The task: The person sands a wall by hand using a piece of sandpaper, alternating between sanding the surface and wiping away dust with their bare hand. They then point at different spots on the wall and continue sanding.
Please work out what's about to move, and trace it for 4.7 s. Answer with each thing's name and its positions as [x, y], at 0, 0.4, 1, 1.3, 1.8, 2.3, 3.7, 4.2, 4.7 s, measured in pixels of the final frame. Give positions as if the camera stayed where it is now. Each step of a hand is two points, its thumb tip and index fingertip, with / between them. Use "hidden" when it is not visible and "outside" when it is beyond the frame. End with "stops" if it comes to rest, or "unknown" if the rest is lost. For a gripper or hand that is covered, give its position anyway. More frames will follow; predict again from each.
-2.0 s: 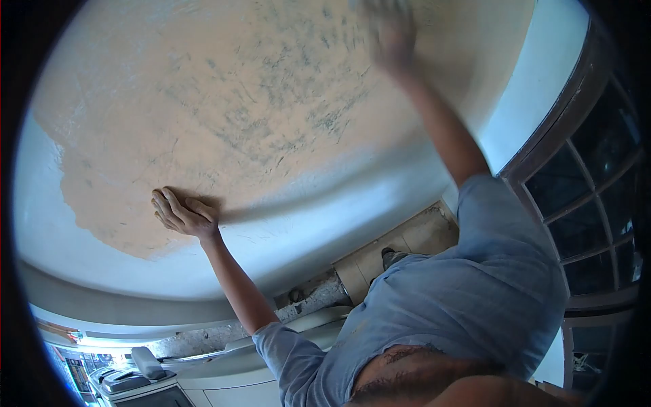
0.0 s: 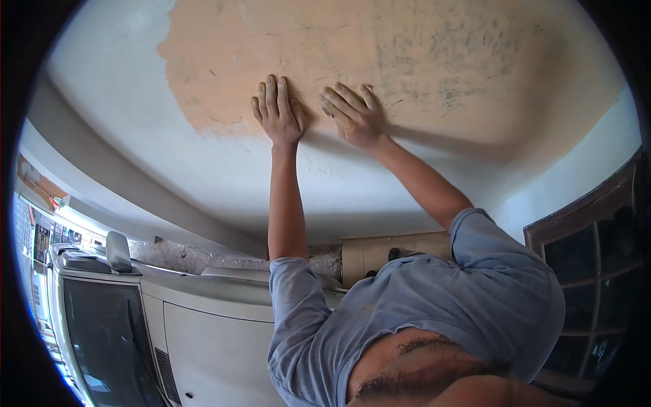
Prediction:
piece of sandpaper: [332, 104] [354, 123] [386, 153] [323, 119] [251, 75] [186, 67] [350, 59] [378, 36] [382, 60]
left hand: [289, 96]/[279, 77] [286, 108]/[269, 88] [384, 151]/[386, 146] [317, 127]/[313, 109] [244, 89]/[237, 70] [188, 89]/[177, 72] [340, 56]/[334, 31] [372, 47]/[368, 23] [377, 71]/[370, 50]
right hand: [326, 102]/[319, 92] [304, 61]/[292, 51] [403, 139]/[387, 139] [511, 115]/[516, 97] [528, 84]/[546, 77] [519, 86]/[541, 79] [523, 85]/[542, 79] [522, 85]/[540, 79] [505, 115]/[521, 102]

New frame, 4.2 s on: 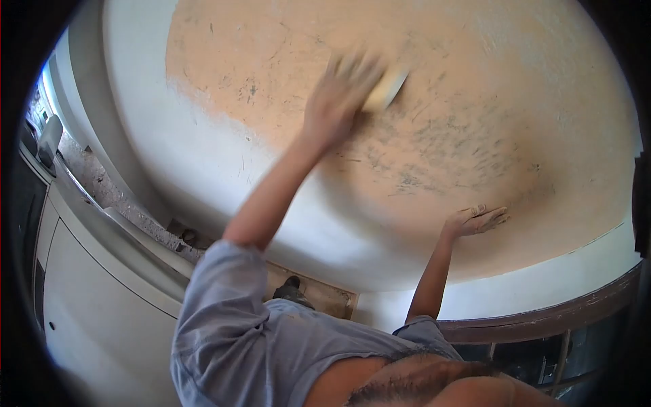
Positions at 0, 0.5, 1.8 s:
piece of sandpaper: [382, 90] [370, 113] [438, 209]
left hand: [369, 96]/[382, 72] [357, 121]/[365, 98] [313, 268]/[317, 263]
right hand: [486, 205]/[506, 208] [452, 223]/[475, 218] [435, 214]/[435, 205]

